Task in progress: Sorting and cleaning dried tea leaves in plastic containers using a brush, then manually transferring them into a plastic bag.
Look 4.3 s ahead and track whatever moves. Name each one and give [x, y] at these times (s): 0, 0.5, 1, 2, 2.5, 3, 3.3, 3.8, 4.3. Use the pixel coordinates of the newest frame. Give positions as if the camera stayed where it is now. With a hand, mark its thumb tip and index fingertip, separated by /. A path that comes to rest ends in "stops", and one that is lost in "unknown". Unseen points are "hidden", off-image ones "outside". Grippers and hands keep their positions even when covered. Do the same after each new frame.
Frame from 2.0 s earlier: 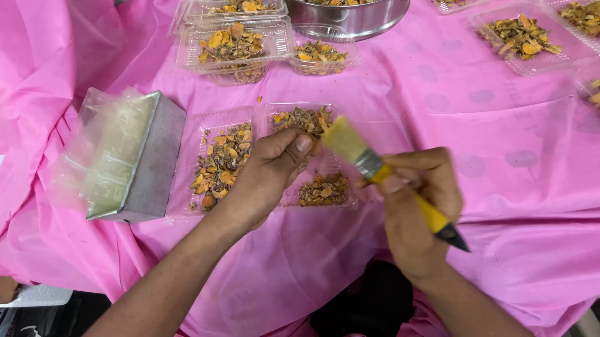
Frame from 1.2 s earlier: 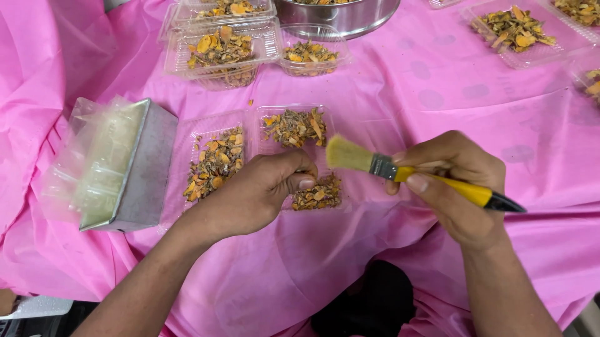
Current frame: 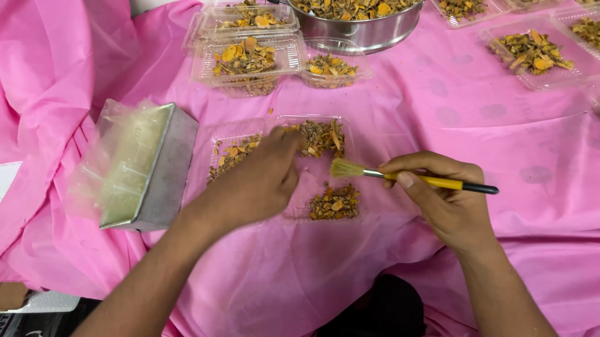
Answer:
yellow-handled paintbrush: [412, 179] [355, 192] [386, 180] [385, 194] [382, 199] [390, 203] [409, 206] [390, 242] [383, 245]
pinch of dried tea leaves: hidden hidden hidden hidden hidden [333, 191] [327, 187] [326, 170] [320, 178]
left hand: [287, 168]/[298, 165] [272, 205]/[286, 198] [274, 209]/[298, 184] [326, 207]/[331, 203] [319, 206]/[330, 203] [316, 198]/[329, 198] [320, 183]/[310, 196] [330, 170]/[336, 182] [322, 173]/[327, 175]
right hand: [398, 174]/[387, 167] [333, 193]/[320, 193] [367, 174]/[357, 176] [362, 219]/[365, 207] [361, 221]/[360, 214] [366, 228]/[363, 214] [408, 215]/[386, 201] [387, 252]/[388, 227] [383, 250]/[386, 227]

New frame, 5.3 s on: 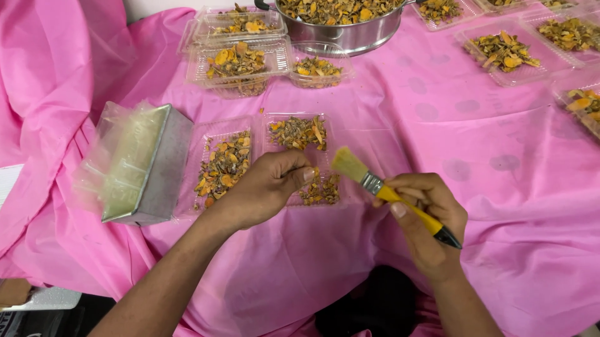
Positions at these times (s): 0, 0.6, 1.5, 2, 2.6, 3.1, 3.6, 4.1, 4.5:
yellow-handled paintbrush: [394, 197] [391, 175] [380, 168] [379, 175] [370, 198] [376, 186] [349, 227] [404, 170] [401, 167]
pinch of dried tea leaves: [314, 173] [309, 179] [302, 181] [297, 179] [294, 160] [300, 147] [302, 141] [305, 124] hidden
left hand: [315, 170]/[298, 186] [313, 189]/[302, 193] [305, 189]/[298, 189] [301, 190]/[293, 188] [299, 162]/[288, 175] [301, 151]/[283, 173] [301, 145]/[296, 163] [299, 128]/[294, 140] [297, 122]/[290, 131]
right hand: [395, 203]/[393, 183] [390, 184]/[374, 172] [372, 177]/[355, 170] [380, 184]/[361, 173] [373, 206]/[358, 186] [379, 192]/[377, 173] [351, 229]/[339, 214] [380, 189]/[366, 175] [384, 189]/[375, 189]

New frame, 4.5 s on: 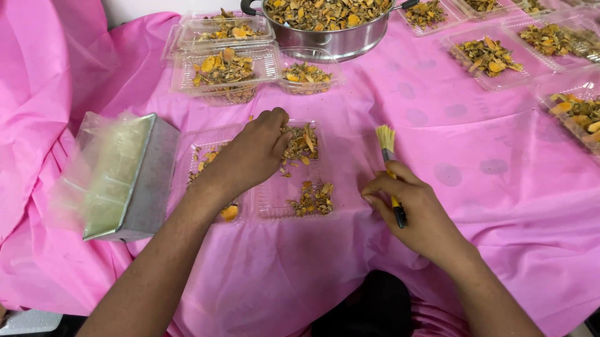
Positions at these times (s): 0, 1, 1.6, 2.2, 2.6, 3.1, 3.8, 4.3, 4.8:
yellow-handled paintbrush: [392, 176] [337, 191] [343, 204] [342, 189] [362, 173] [353, 184] [351, 189] stops
left hand: [286, 132]/[279, 141] [291, 234]/[280, 216] [292, 218]/[280, 220] [283, 227]/[274, 225] [288, 223]/[272, 224] [275, 206]/[290, 202] [286, 197]/[304, 169] [306, 202]/[330, 176] [317, 204]/[331, 177]
right hand: [375, 199]/[366, 199] [327, 205]/[324, 199] [332, 215]/[332, 215] [335, 199]/[324, 192] [359, 181]/[348, 174] [343, 206]/[340, 197] [338, 211]/[334, 200] stops

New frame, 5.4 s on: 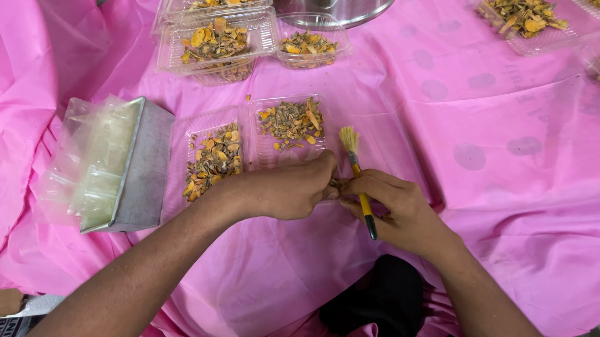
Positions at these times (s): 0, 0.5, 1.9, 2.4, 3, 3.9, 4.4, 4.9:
yellow-handled paintbrush: [360, 183] [360, 183] [375, 222] [421, 187] [414, 179] [386, 192] [390, 192] [397, 177]
pinch of dried tea leaves: [335, 183] hidden [306, 151] [318, 171] [314, 160] [309, 138] [293, 107] hidden
left hand: [320, 195]/[316, 182] [314, 196]/[332, 187] [307, 154]/[293, 170] [320, 177]/[310, 191] [319, 167]/[315, 178] [312, 139]/[297, 157] [292, 109]/[289, 111] [286, 159]/[286, 154]
right hand: [342, 203]/[342, 196] [340, 203]/[343, 195] [387, 229]/[371, 215] [445, 198]/[430, 180] [436, 188]/[423, 176] [400, 194]/[386, 183] [396, 192]/[387, 183] [398, 174]/[386, 169]

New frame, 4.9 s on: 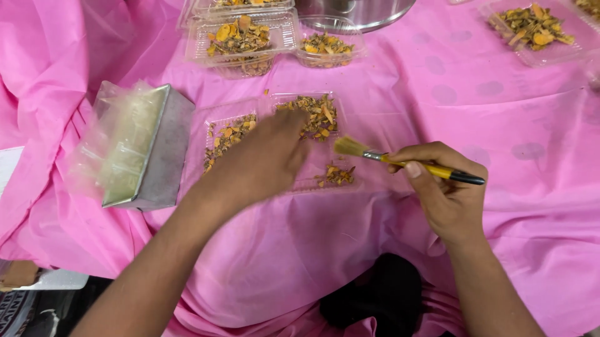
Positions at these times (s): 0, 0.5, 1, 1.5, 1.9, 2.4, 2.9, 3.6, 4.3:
yellow-handled paintbrush: [407, 164] [379, 169] [363, 137] [402, 145] [379, 163] [381, 164] [376, 165] [379, 164] [384, 164]
left hand: [303, 143]/[302, 140] [276, 206]/[294, 200] [269, 215]/[292, 206] [317, 191]/[318, 187] [339, 183]/[343, 180] [343, 182]/[346, 183] [332, 178]/[335, 181] [344, 175]/[347, 170] [333, 168]/[354, 157]
right hand: [408, 160]/[396, 157] [369, 167]/[362, 165] [357, 137]/[344, 137] [407, 153]/[395, 148] [357, 192]/[363, 178] [359, 194]/[367, 180] [357, 193]/[362, 172] [357, 186]/[360, 177] [358, 194]/[365, 178]

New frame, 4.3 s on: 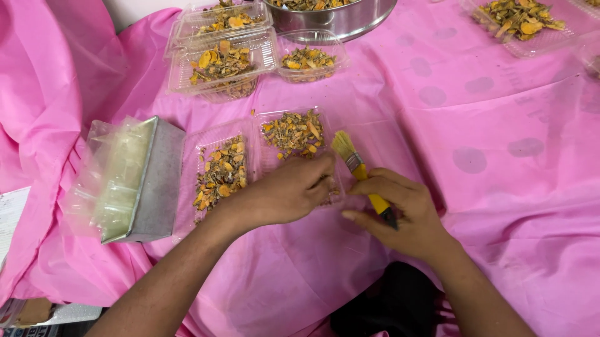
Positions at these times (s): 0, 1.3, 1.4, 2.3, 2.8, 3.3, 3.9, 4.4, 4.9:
yellow-handled paintbrush: [366, 180] [389, 220] [406, 204] [406, 192] [353, 182] [349, 160] [369, 159] [430, 141] [421, 145]
clear plastic bag: hidden hidden hidden hidden hidden [80, 196] [44, 187] outside [288, 314]
left hand: [319, 186]/[340, 172] [315, 168]/[310, 178] [315, 166]/[310, 175] [314, 178]/[309, 178] [318, 224]/[337, 207] [25, 235]/outside outside/[18, 231] outside outside
right hand: [343, 213]/[348, 196] [394, 228]/[373, 216] [411, 214]/[393, 196] [413, 200]/[395, 181] [373, 186]/[367, 172] [376, 172]/[372, 155] [402, 170]/[399, 156] [450, 157]/[451, 139] [436, 300]/[452, 210]

